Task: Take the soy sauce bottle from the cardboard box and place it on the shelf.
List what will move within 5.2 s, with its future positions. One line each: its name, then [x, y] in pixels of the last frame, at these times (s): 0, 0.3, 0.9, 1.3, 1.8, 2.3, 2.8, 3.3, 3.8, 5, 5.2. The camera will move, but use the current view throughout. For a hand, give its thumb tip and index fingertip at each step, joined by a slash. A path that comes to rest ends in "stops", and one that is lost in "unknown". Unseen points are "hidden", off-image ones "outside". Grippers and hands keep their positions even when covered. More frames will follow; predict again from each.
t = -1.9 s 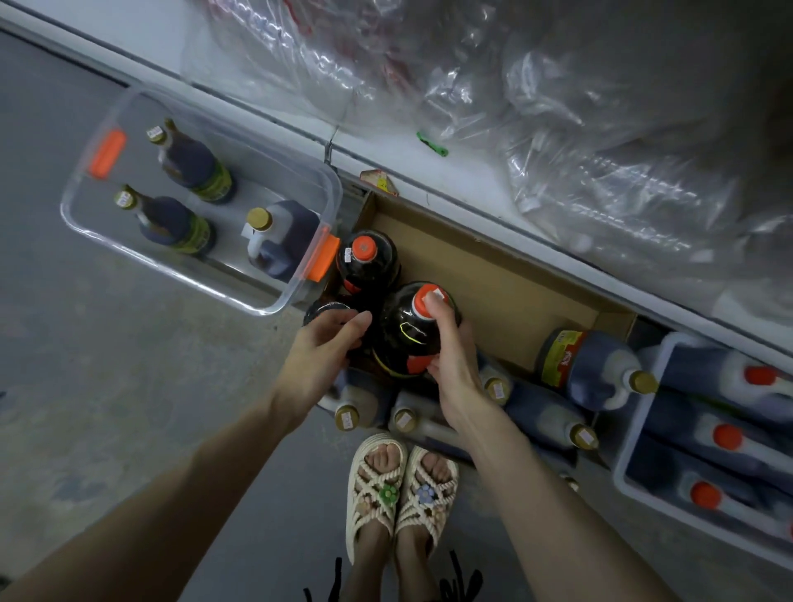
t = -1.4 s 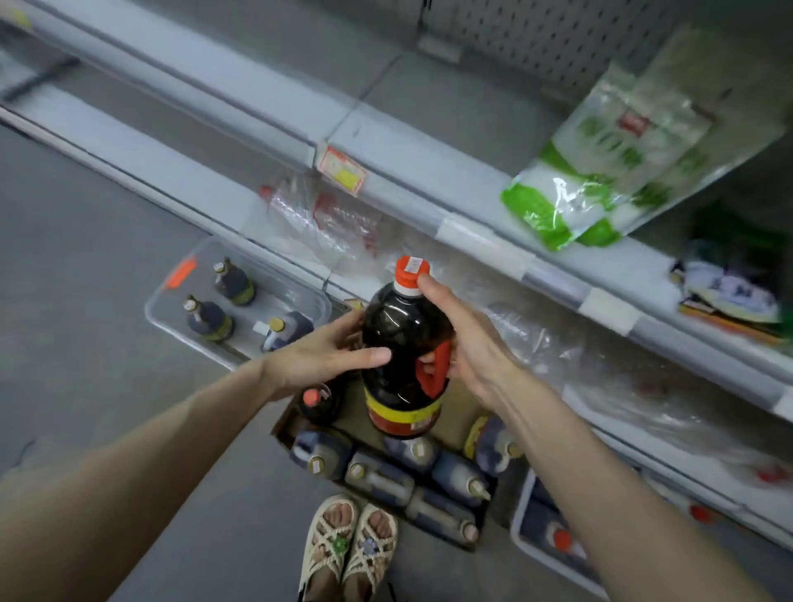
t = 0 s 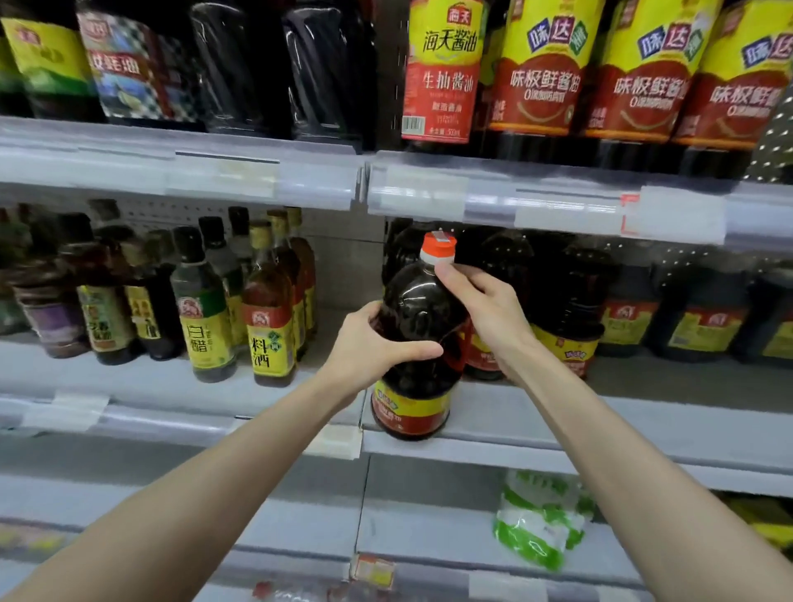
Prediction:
large red-capped soy sauce bottle: [419, 341] [409, 337] [414, 335] [415, 335] [415, 328] [416, 329] [418, 326] [417, 325] [416, 322] hidden hidden
left hand: [440, 349]/[415, 310] [427, 336]/[405, 306] [390, 345]/[386, 326] [390, 347]/[381, 324] [388, 346]/[377, 326] [402, 356]/[383, 333] [400, 358]/[394, 343] [404, 384]/[396, 354] [401, 382]/[392, 352] outside outside
right hand: [437, 266]/[434, 269] [428, 261]/[426, 260] [422, 352]/[455, 328] [428, 366]/[449, 341] [444, 350]/[457, 335] [448, 348]/[451, 330] [440, 358]/[454, 349] [429, 377]/[434, 352] [431, 374]/[436, 352] outside outside

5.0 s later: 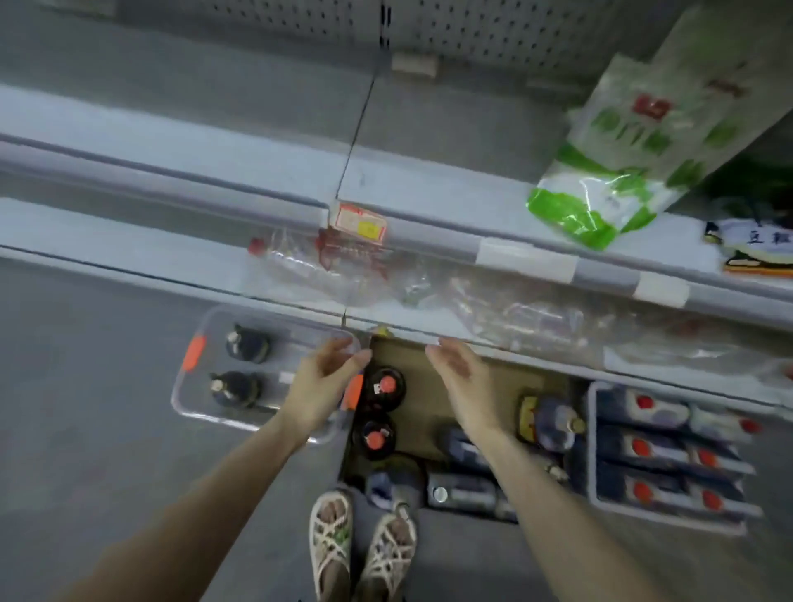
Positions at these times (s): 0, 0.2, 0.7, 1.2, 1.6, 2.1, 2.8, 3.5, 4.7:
large red-capped soy sauce bottle: [374, 436] [374, 436] [374, 436] [370, 433] [370, 427] [382, 432] outside hidden hidden
left hand: [365, 353]/[360, 339] [350, 405]/[348, 395] [343, 443]/[338, 435] [341, 435]/[338, 429] [341, 436]/[339, 430] [359, 417]/[357, 405] outside unknown
right hand: [426, 350]/[431, 342] [401, 404]/[405, 396] [371, 445]/[377, 449] [370, 436]/[383, 432] [368, 423]/[385, 419] [384, 401]/[400, 400] unknown

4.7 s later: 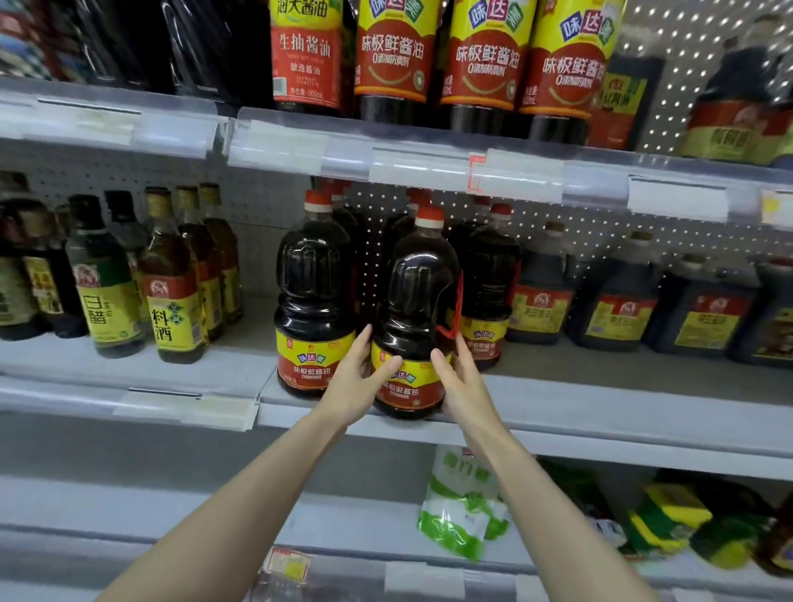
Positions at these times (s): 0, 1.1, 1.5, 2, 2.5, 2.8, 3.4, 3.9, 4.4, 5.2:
left hand: [399, 359]/[370, 322] [401, 392]/[385, 352] [404, 398]/[377, 355] [406, 395]/[379, 356] [405, 393]/[381, 350] [403, 392]/[378, 357] [402, 390]/[377, 357] [403, 389]/[378, 356] [403, 389]/[376, 356] [397, 396]/[373, 369]
right hand: [430, 347]/[451, 324] [433, 369]/[441, 353] [437, 369]/[441, 362] [439, 369]/[438, 354] [434, 372]/[436, 356] [434, 372]/[438, 360] [435, 373]/[439, 357] [435, 370]/[438, 355] [434, 369]/[439, 353] [445, 383]/[450, 371]

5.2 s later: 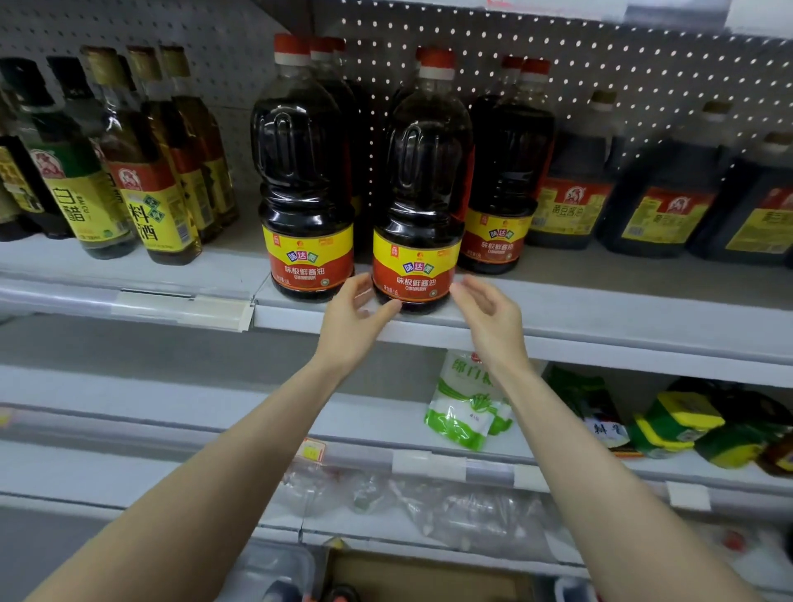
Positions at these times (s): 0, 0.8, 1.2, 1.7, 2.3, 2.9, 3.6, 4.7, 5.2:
large red-capped soy sauce bottle: [342, 595] [342, 595] [342, 595] [342, 595] outside [400, 590] [631, 323] [571, 210] [553, 216]
left hand: [398, 298]/[373, 270] [333, 561]/[328, 544] outside outside outside outside/[377, 536] [640, 336]/[600, 239] [588, 196]/[536, 175] [537, 244]/[495, 208]
right hand: [451, 284]/[458, 272] [375, 546]/[378, 540] outside outside [345, 595]/[356, 590] [413, 549]/[412, 534] [747, 112]/[660, 165] [598, 108]/[599, 101] [589, 189]/[585, 179]

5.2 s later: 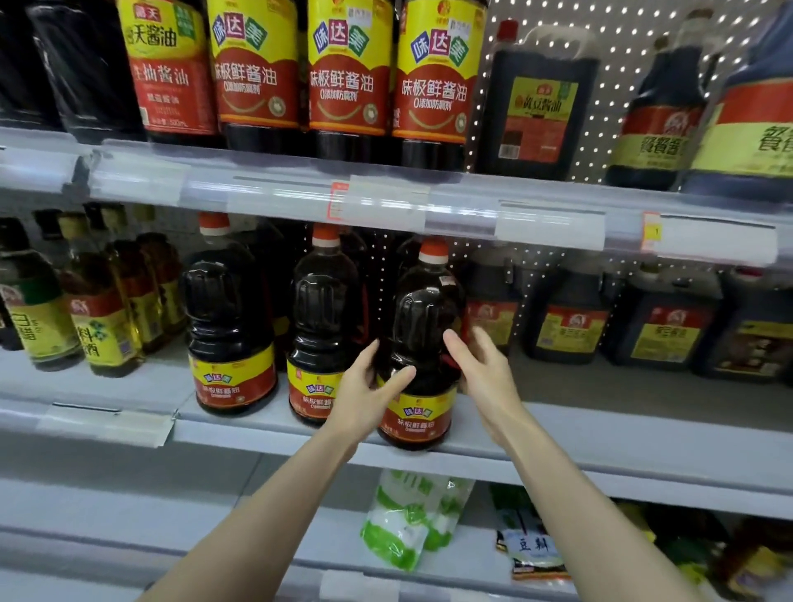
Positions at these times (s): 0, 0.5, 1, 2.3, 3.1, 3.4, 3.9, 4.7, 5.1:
large red-capped soy sauce bottle: [423, 348] [423, 344] [420, 338] [417, 331] stops
left hand: [411, 371]/[385, 335] [408, 388]/[387, 355] [411, 421]/[381, 381] [402, 414]/[381, 380] [400, 415]/[374, 386] stops
right hand: [444, 329]/[446, 318] [439, 369]/[447, 347] [442, 391]/[445, 375] [436, 400]/[442, 384] stops

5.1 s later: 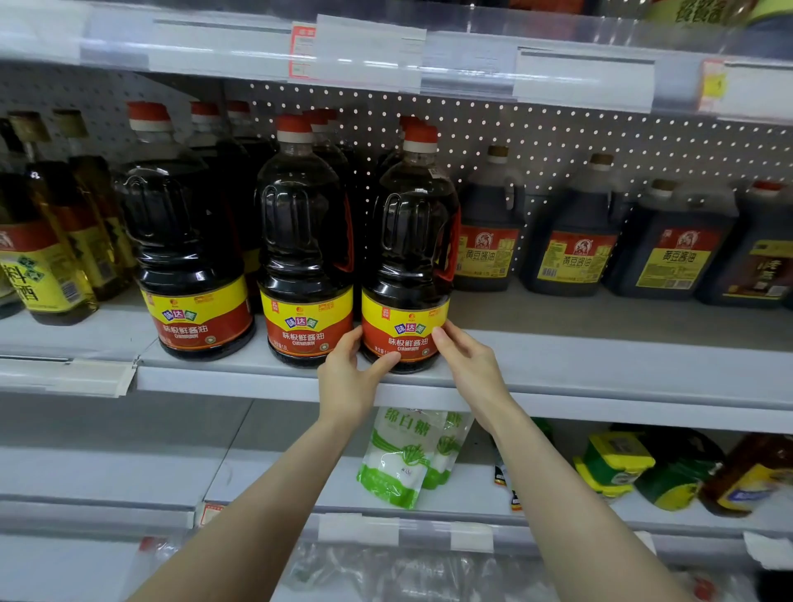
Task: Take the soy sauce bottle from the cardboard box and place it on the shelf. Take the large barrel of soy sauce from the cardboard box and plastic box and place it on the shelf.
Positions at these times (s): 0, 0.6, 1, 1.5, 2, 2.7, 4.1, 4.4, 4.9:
large red-capped soy sauce bottle: [411, 251] [393, 280] stops
gold-capped soy sauce jug: hidden outside outside outside outside outside [700, 360] [615, 306] [587, 296]
left hand: [396, 353]/[361, 323] [404, 410]/[388, 392] [413, 537]/[403, 525] outside outside outside [696, 402]/[574, 296] [607, 334]/[524, 269] [576, 310]/[530, 264]
right hand: [433, 329]/[439, 314] [454, 392]/[457, 383] [466, 540]/[467, 537] outside outside outside [730, 204]/[713, 213] [626, 203]/[618, 203] [584, 227]/[588, 196]

